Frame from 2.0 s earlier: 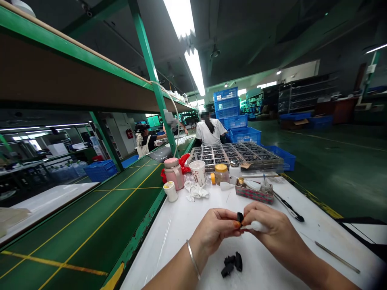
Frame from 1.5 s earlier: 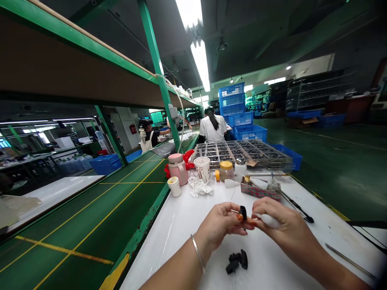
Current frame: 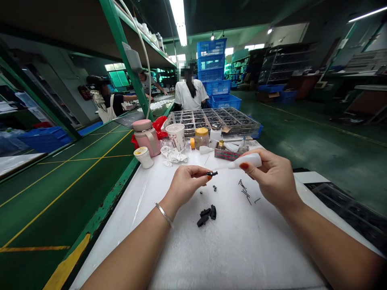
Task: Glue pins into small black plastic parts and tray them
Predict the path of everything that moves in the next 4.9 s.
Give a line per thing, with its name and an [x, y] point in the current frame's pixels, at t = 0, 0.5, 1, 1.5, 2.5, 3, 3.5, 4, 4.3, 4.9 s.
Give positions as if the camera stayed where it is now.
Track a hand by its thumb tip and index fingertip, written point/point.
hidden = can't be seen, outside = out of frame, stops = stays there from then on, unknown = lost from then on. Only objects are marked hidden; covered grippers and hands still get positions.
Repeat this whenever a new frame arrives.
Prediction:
white glue bottle: [248, 161] [247, 161] [247, 161] [247, 161] [253, 154] [231, 176] [237, 170] stops
small black plastic part: [211, 173] [212, 173] [212, 173] [212, 173] [212, 173] [221, 186] [223, 175] [221, 176] [223, 178] [225, 179]
left hand: [213, 177]/[214, 175] [213, 177]/[214, 174] [213, 177]/[214, 175] [212, 178]/[214, 174] [213, 178]/[215, 174] [223, 185]/[222, 181] [227, 183]/[221, 178] [225, 183]/[220, 181] [218, 180]/[217, 177] [198, 186]/[201, 186]
right hand: [239, 162]/[240, 161] [238, 162]/[240, 162] [238, 162]/[240, 162] [237, 163]/[240, 162] [247, 153]/[249, 152] [223, 185]/[222, 184] [222, 177]/[223, 174] [221, 174]/[220, 174] [223, 175]/[223, 174] [224, 175]/[230, 179]

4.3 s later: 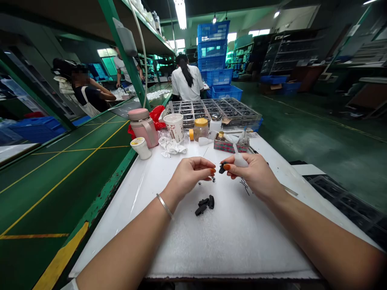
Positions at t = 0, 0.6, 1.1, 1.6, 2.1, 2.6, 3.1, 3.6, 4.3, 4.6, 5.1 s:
white glue bottle: [240, 160] [239, 162] [233, 167] [238, 167] [242, 167] [241, 169] [239, 168] [238, 168] [239, 165] [234, 172] [234, 174]
small black plastic part: [222, 168] [224, 170] [220, 177] stops
tiny dark pin fitting: [200, 183] [200, 183] [206, 178] [213, 172] [217, 168] [218, 168] [218, 169] [218, 169] [219, 168] hidden hidden
left hand: [217, 171]/[216, 168] [196, 177]/[199, 177] [196, 183]/[202, 184] [212, 167]/[209, 170] [215, 168]/[213, 164] [217, 168]/[215, 167] [218, 168]/[217, 168] [218, 168]/[218, 167] [219, 167]/[218, 167] [220, 167]/[218, 170] [215, 164]/[215, 171]
right hand: [223, 165]/[222, 165] [223, 165]/[229, 170] [218, 176]/[225, 180] [219, 173]/[225, 178] [221, 172]/[227, 179] [222, 172]/[227, 180] [222, 173]/[227, 182] [222, 173]/[227, 182] [221, 172]/[226, 177] [225, 173]/[230, 180] [225, 173]/[230, 178]

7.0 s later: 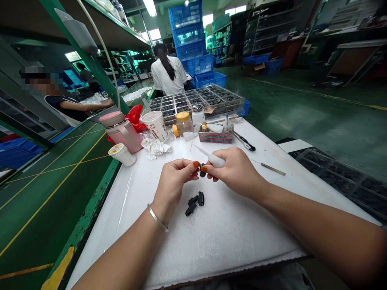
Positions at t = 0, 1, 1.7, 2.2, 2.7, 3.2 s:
white glue bottle: [216, 161] [214, 167] [219, 154] [218, 155] [229, 152] [230, 155]
small black plastic part: [203, 171] [199, 178] [203, 163] [200, 163] [175, 172] hidden
left hand: [200, 162]/[199, 168] [199, 173]/[191, 176] [204, 167]/[201, 156] [206, 170]/[201, 156] [173, 176]/[179, 170] [198, 210]/[191, 197]
right hand: [206, 167]/[210, 175] [202, 177]/[208, 181] [199, 162]/[209, 165] [198, 161]/[207, 167] [227, 160]/[223, 160] [232, 162]/[228, 164]

